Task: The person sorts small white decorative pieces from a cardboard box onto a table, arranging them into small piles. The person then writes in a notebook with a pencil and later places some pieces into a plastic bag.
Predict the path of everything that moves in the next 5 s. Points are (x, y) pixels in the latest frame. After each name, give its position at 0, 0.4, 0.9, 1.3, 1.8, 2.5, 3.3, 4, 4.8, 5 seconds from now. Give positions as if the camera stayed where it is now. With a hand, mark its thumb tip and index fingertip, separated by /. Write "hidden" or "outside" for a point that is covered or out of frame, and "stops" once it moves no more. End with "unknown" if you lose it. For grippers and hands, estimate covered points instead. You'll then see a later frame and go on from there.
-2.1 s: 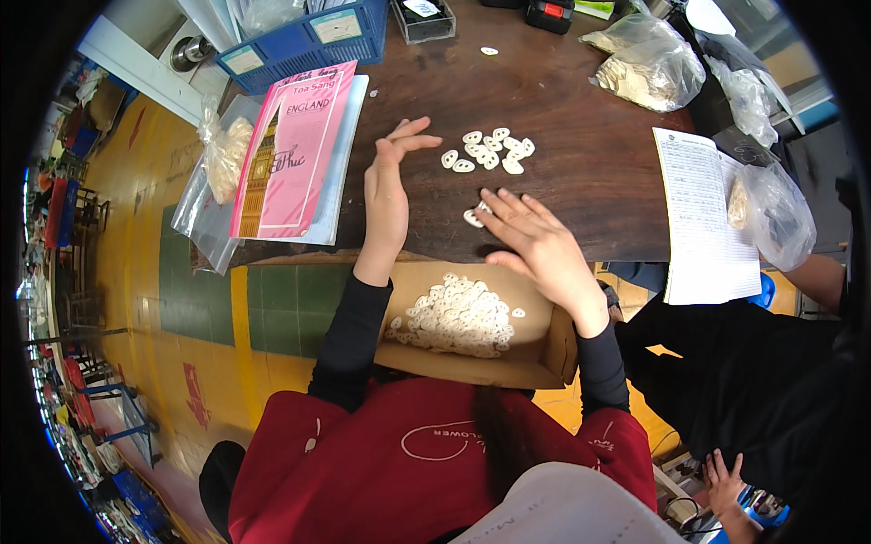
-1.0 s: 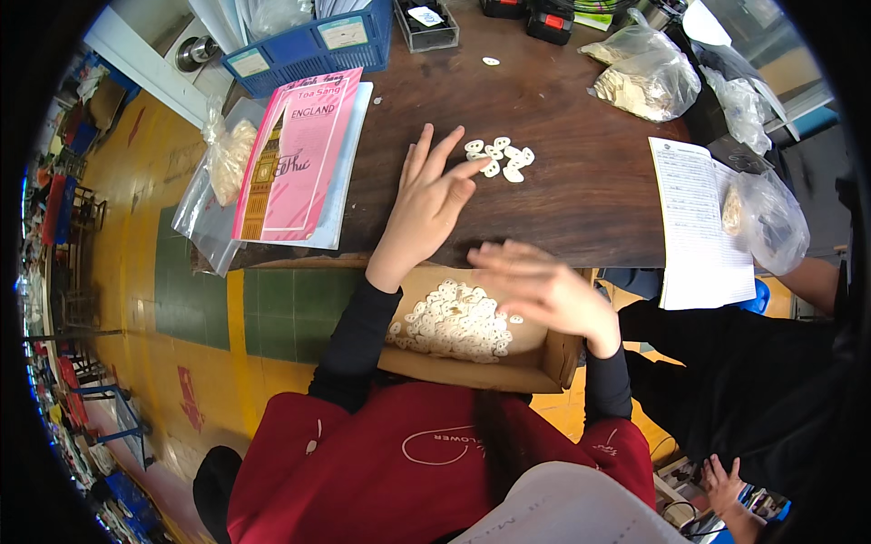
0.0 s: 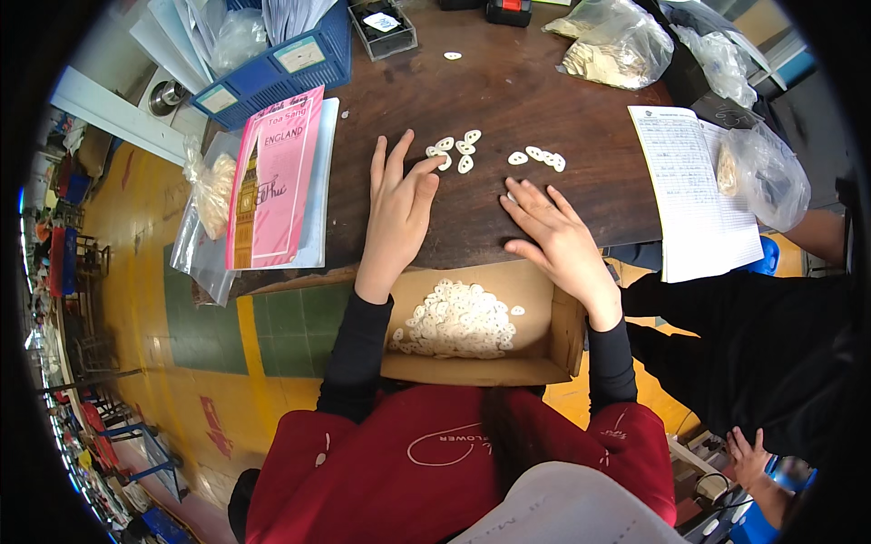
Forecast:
small pile of white pieces: (456, 151) (456, 151) (456, 151) (456, 151) (456, 151) (456, 151) (456, 151) (442, 185) hidden hidden
left hand: (437, 175)/(441, 160) (432, 175)/(441, 161) (431, 173)/(440, 161) (426, 173)/(438, 158) (389, 164)/(419, 152) (354, 163)/(406, 152) (346, 165)/(400, 150) (342, 166)/(398, 151) (343, 164)/(391, 153) (334, 167)/(382, 153)
right hand: (512, 246)/(505, 199) (489, 298)/(472, 249) (548, 205)/(551, 161) (507, 327)/(478, 271) (497, 292)/(484, 231) (493, 281)/(481, 227) (502, 241)/(493, 188) (443, 241)/(431, 182) (434, 62)/(444, 36) (436, 83)/(441, 61)

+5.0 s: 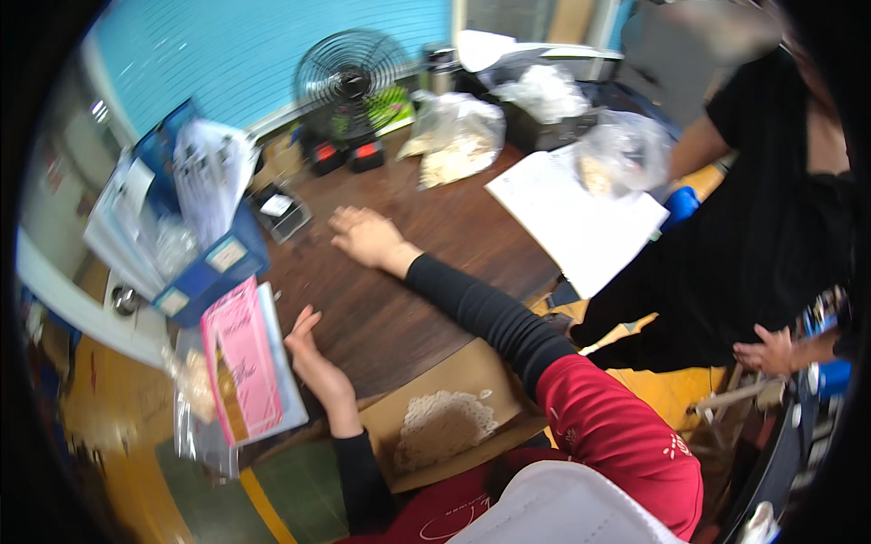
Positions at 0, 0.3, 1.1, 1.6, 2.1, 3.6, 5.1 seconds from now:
pink-covered notebook: (249, 362) (249, 362) (249, 362) (247, 366) (336, 334) (364, 319) (364, 319)
yellow pencil: hidden hidden hidden hidden hidden (383, 296) (480, 246)
left hand: (285, 340)/(317, 317) (286, 331)/(314, 314) (330, 327)/(332, 316) (305, 382)/(265, 370) (325, 359)/(324, 349) (385, 349)/(377, 352) (454, 365)/(434, 332)
right hand: (337, 242)/(334, 221) (388, 281)/(376, 267) (464, 354)/(449, 350) (483, 351)/(472, 346) (471, 350)/(449, 353) (446, 349)/(437, 342) (432, 260)/(454, 264)

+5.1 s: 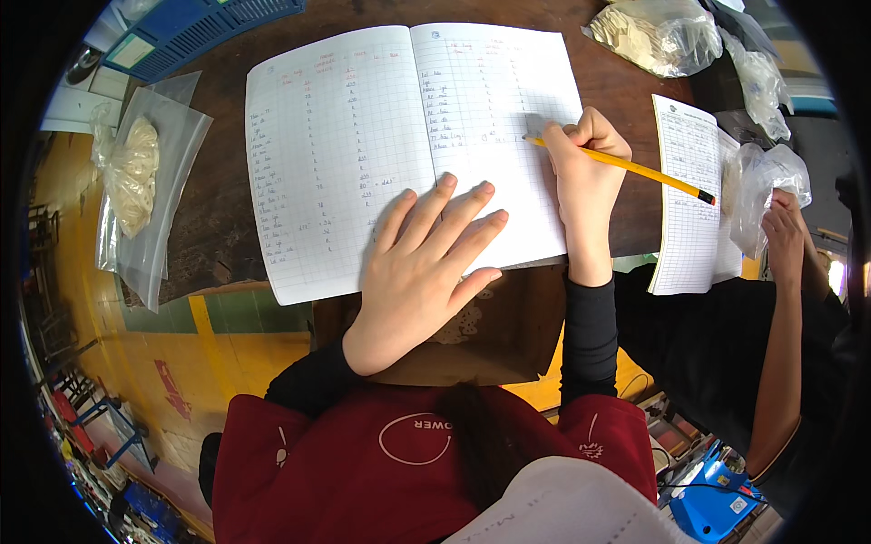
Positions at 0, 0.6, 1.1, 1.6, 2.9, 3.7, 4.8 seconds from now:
yellow pencil: (623, 165) (624, 166) (624, 164) (625, 165) (629, 167) (628, 168) (604, 103)
right hand: (549, 124)/(577, 155) (542, 126)/(570, 158) (546, 129)/(572, 158) (543, 127)/(571, 157) (553, 131)/(577, 158) (562, 119)/(575, 143) (537, 126)/(553, 127)

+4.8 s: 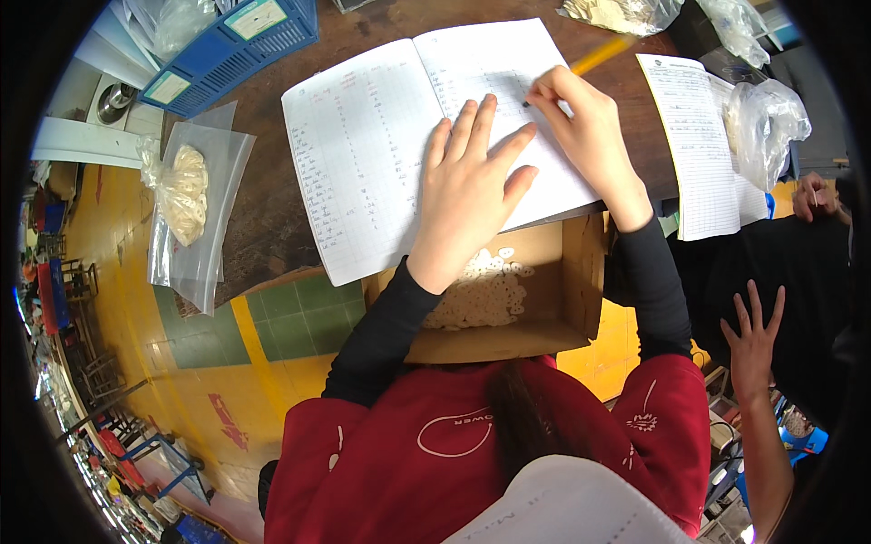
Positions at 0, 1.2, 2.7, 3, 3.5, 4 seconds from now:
pink-covered notebook: (438, 143) (438, 143) (438, 143) (438, 143) (445, 134) (418, 102)
yellow pencil: (585, 65) (604, 109) (621, 117) (621, 115) (624, 77) (582, 103)
left hand: (532, 169)/(532, 129) (517, 209)/(520, 190) (488, 190)/(486, 187) (490, 191)/(487, 184) (505, 233)/(514, 204) (459, 274)/(458, 263)
right hand: (536, 100)/(549, 96) (550, 87)/(563, 86) (540, 103)/(570, 122) (540, 103)/(572, 120) (588, 81)/(607, 103) (539, 253)/(535, 244)

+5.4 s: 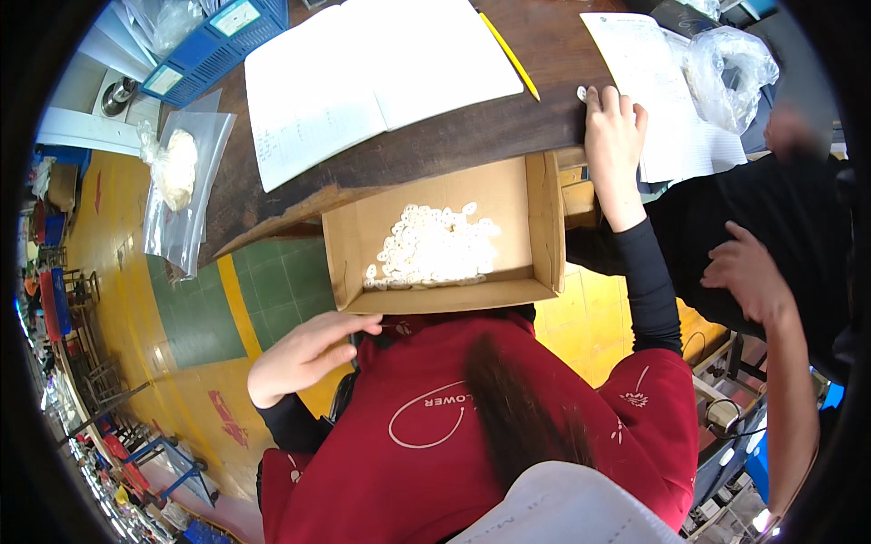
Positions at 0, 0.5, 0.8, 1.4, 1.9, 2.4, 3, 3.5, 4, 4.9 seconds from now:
smartphone in cartoon case: hidden hidden hidden hidden hidden hidden (349, 413) (479, 217) (504, 180) (529, 209)
left hand: (359, 356)/(380, 317) (368, 336)/(362, 319) (362, 321)/(350, 307) (367, 352)/(358, 343) (361, 359)/(355, 355) (368, 369)/(369, 370) (331, 438)/(306, 447) (289, 121)/(267, 113) (259, 103)/(254, 108) (274, 94)/(267, 68)
right hand: (597, 109)/(597, 88) (546, 212)/(544, 184) (518, 227)/(511, 204) (476, 258)/(464, 235) (467, 262)/(452, 239) (455, 280)/(432, 259) (396, 401)/(346, 365) (489, 252)/(479, 200) (504, 230)/(506, 170) (529, 258)/(517, 199)

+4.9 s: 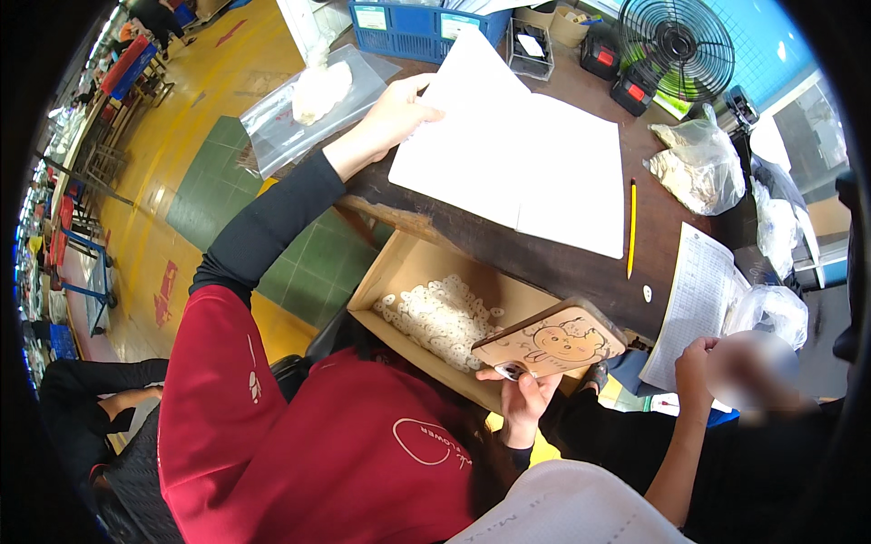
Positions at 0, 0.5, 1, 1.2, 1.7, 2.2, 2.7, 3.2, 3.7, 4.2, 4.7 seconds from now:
pink-covered notebook: (517, 156) (378, 119) (357, 110) stops
smartphone in cartoon case: (550, 343) (551, 337) (439, 270) (406, 195) (372, 105) (440, 117) (521, 98) (551, 110) stops
left hand: (441, 112)/(450, 87) (304, 68)/(319, 41) (365, 140)/(417, 180) (370, 163)/(410, 154) (356, 96)/(353, 90) (455, 164)/(435, 110) (524, 140)/(512, 100) (475, 456)/(589, 335) (439, 345)/(485, 331) (551, 202)/(566, 172) (539, 209)/(553, 191)
right hand: (522, 378)/(542, 330) (528, 369)/(547, 328) (493, 275)/(472, 244) (473, 214)/(446, 165) (565, 315)/(573, 295) (545, 309)/(544, 291) (521, 301)/(523, 288) (520, 305)/(521, 292) (519, 298)/(520, 286) (535, 210)/(546, 189) (527, 211)/(541, 189)

